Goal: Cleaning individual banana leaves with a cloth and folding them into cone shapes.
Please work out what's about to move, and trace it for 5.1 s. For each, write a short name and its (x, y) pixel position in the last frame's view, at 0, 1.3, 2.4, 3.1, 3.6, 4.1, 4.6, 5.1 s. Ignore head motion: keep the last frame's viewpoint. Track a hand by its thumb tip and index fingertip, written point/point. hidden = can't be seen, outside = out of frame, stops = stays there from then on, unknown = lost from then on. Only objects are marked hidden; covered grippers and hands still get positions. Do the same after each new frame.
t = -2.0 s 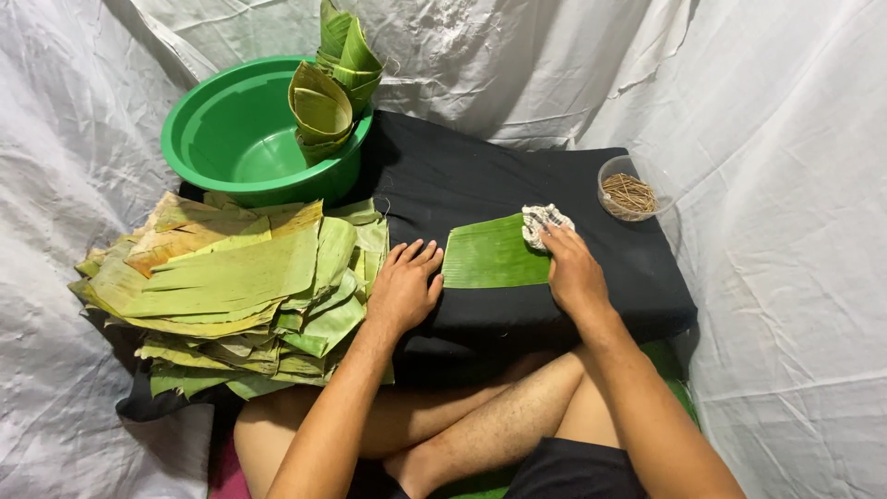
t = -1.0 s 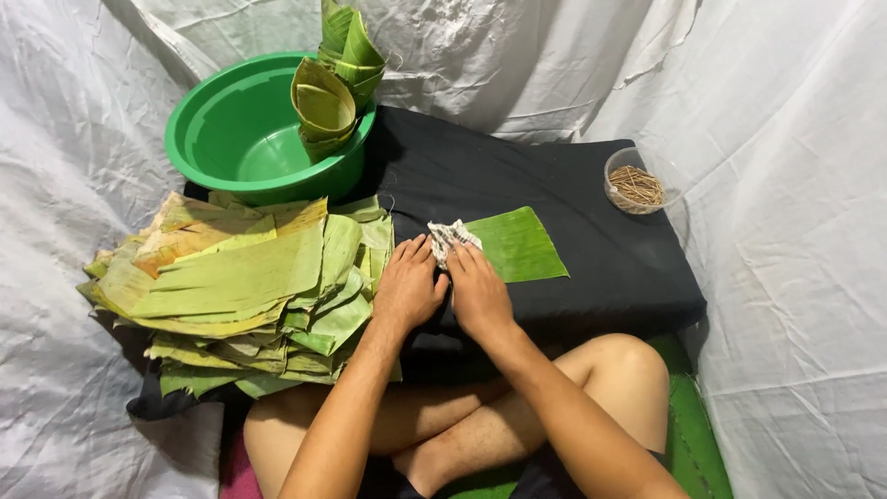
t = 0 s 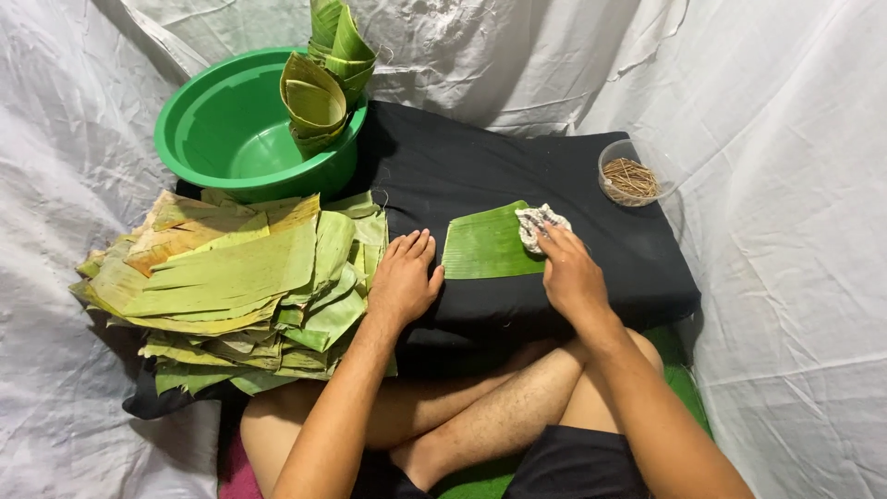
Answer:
white checkered cloth: (539, 226) (446, 251) (551, 239) (638, 228) (616, 234) (636, 256) stops
left hand: (442, 270)/(432, 240) (439, 271)/(430, 245) (444, 272)/(435, 240) (447, 273)/(438, 240) (441, 254)/(438, 229) (454, 240)/(451, 228) (448, 216)/(446, 228) (458, 232)/(457, 213)
right hand: (552, 259)/(537, 235) (462, 290)/(440, 255) (563, 275)/(545, 243) (632, 261)/(627, 229) (597, 232)/(597, 218) (519, 226)/(520, 211) (524, 207)/(525, 198) (474, 296)/(473, 281)

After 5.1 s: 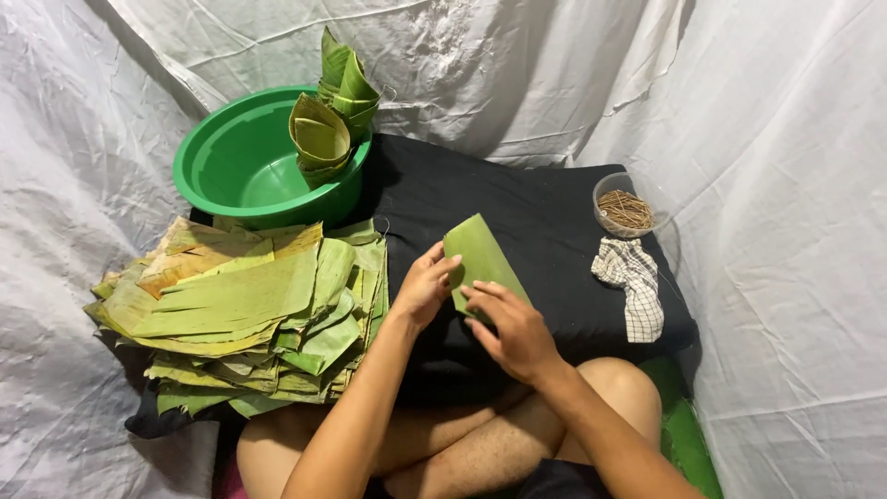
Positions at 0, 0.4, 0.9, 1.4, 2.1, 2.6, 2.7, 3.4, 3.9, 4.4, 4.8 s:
green banana leaf piece: (482, 263) (481, 289) (482, 296) (487, 304) (490, 299) (476, 278) (479, 278) (473, 282) (484, 280) (488, 295) (493, 309)
left hand: (457, 257)/(457, 239) (452, 267)/(456, 244) (461, 280)/(463, 258) (456, 267)/(463, 258) (458, 263)/(465, 253) (449, 256)/(455, 244) (450, 261)/(454, 249) (448, 257)/(453, 249) (468, 283)/(464, 260) (460, 273)/(460, 268) (457, 267)/(466, 263)
right hand: (470, 320)/(468, 305) (501, 255)/(504, 243) (501, 267)/(502, 246) (503, 275)/(483, 261) (515, 270)/(480, 251) (475, 273)/(487, 272) (478, 272)/(485, 266) (488, 262)/(495, 239) (517, 248)/(524, 239) (514, 276)/(508, 255) (518, 280)/(502, 271)

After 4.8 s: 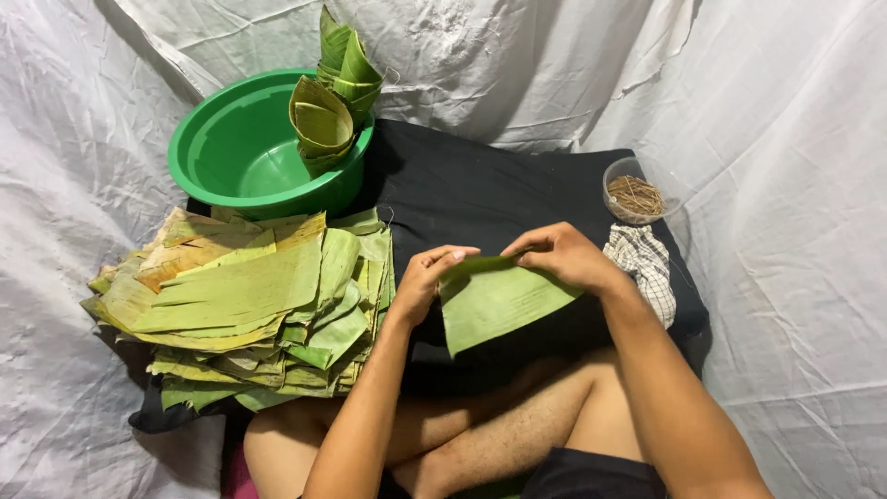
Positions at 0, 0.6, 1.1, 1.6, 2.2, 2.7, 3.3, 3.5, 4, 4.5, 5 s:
green banana leaf piece: (499, 298) (490, 296) (486, 287) (491, 278) (487, 281) (491, 278) (492, 254) (494, 248) (509, 235) (492, 235) (490, 232)
left hand: (461, 256)/(469, 251) (466, 261)/(476, 252) (467, 256)/(471, 245) (466, 262)/(469, 250) (463, 256)/(476, 249) (461, 264)/(473, 248) (453, 260)/(456, 238) (458, 258)/(460, 235) (473, 265)/(480, 252) (484, 280)/(483, 264) (492, 282)/(492, 265)
right hand: (524, 268)/(507, 259) (525, 262)/(501, 252) (528, 247)/(514, 216) (484, 260)/(495, 256) (492, 274)/(494, 270) (511, 273)/(516, 245) (531, 254)/(527, 231) (485, 288)/(494, 255) (491, 251)/(493, 250) (493, 258)/(496, 250) (482, 260)/(491, 261)

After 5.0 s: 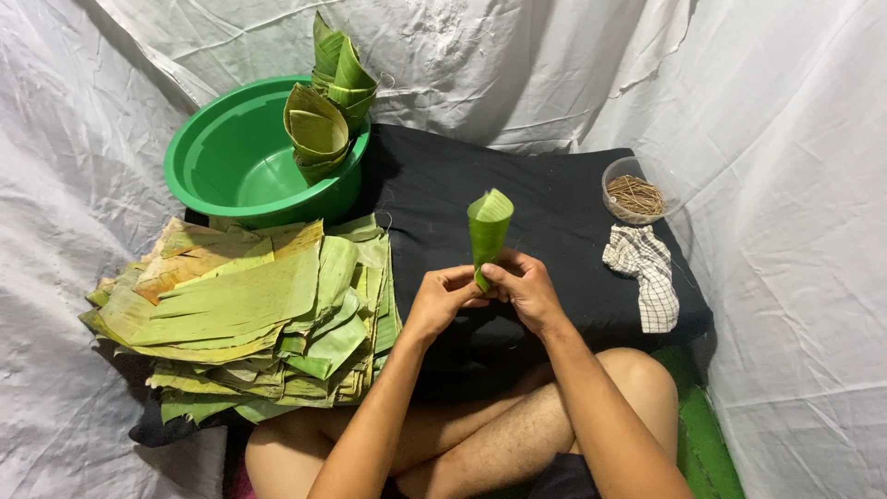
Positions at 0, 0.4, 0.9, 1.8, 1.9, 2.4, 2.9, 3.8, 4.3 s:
green banana leaf piece: (488, 237) (477, 241) (475, 238) (474, 239) (473, 240) (471, 248) (469, 253) (561, 238) (632, 179)
left hand: (491, 287)/(491, 270) (487, 298)/(488, 284) (495, 290)/(485, 279) (472, 249)/(465, 219) (474, 257)/(454, 245) (475, 257)/(469, 252) (476, 264)/(466, 260) (569, 249)/(552, 241) (641, 191)/(621, 183)
right hand: (480, 265)/(489, 265) (486, 260)/(486, 267) (481, 265)/(484, 267) (496, 255)/(488, 262) (499, 255)/(490, 263) (484, 266)/(487, 253) (478, 275)/(485, 252) (585, 267)/(590, 248) (654, 203)/(660, 185)

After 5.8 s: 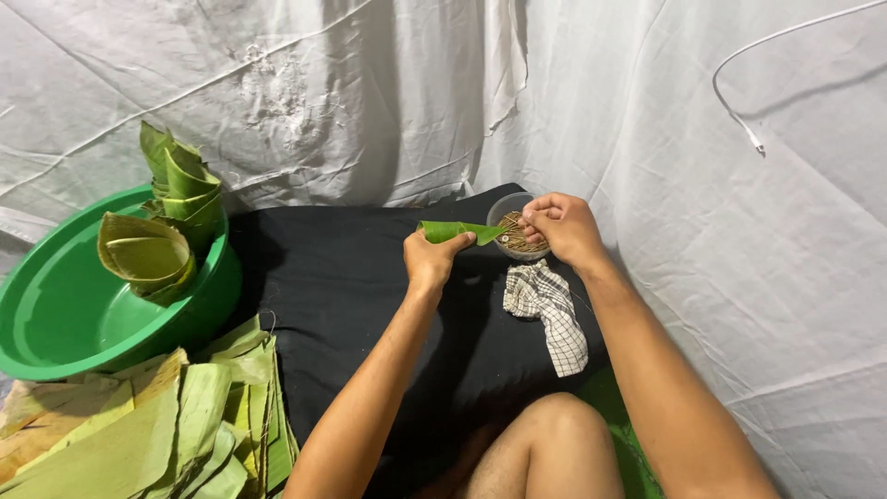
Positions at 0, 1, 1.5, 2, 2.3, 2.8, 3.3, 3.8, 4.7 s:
green banana leaf piece: (456, 231) (327, 364) (342, 359) (344, 358) (345, 358) (346, 358) (350, 358) (357, 354) (361, 344)
thin wooden toothpick: (528, 222) (366, 351) (375, 355) (377, 353) (378, 355) (377, 357) (378, 353) (386, 345) hidden
left hand: (471, 236)/(453, 235) (355, 362)/(339, 361) (369, 356)/(353, 353) (371, 356)/(344, 356) (370, 354)/(341, 354) (369, 353)/(341, 355) (372, 352)/(344, 356) (379, 347)/(352, 353) (381, 338)/(362, 344)
right hand: (528, 215)/(526, 209) (367, 351)/(372, 341) (379, 360)/(382, 353) (382, 356)/(383, 352) (382, 357)/(384, 353) (384, 356)/(383, 354) (385, 353)/(384, 353) (392, 347)/(389, 345) (395, 332)/(394, 332)

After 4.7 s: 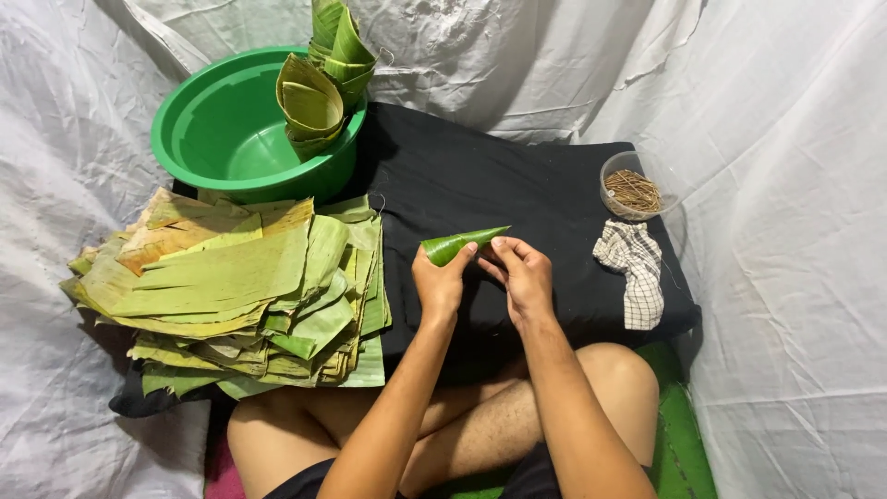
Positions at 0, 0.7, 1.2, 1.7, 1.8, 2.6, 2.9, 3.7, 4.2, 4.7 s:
green banana leaf piece: (457, 245) (456, 249) (455, 248) (459, 221) (454, 222) (461, 225) (464, 223) (470, 230) (460, 223) (473, 221)
left hand: (477, 245)/(456, 246) (476, 250)/(457, 250) (470, 249)/(454, 247) (456, 240)/(404, 216) (468, 247)/(431, 223) (465, 264)/(454, 238) (474, 268)/(460, 242) (473, 269)/(462, 247) (470, 264)/(449, 237) (467, 267)/(459, 248)
right hand: (495, 242)/(491, 243) (490, 243)/(489, 247) (494, 244)/(501, 244) (488, 253)/(491, 250) (480, 256)/(483, 254) (466, 261)/(473, 243) (467, 265)/(472, 248) (467, 264)/(470, 250) (472, 260)/(474, 249) (473, 257)/(479, 248)

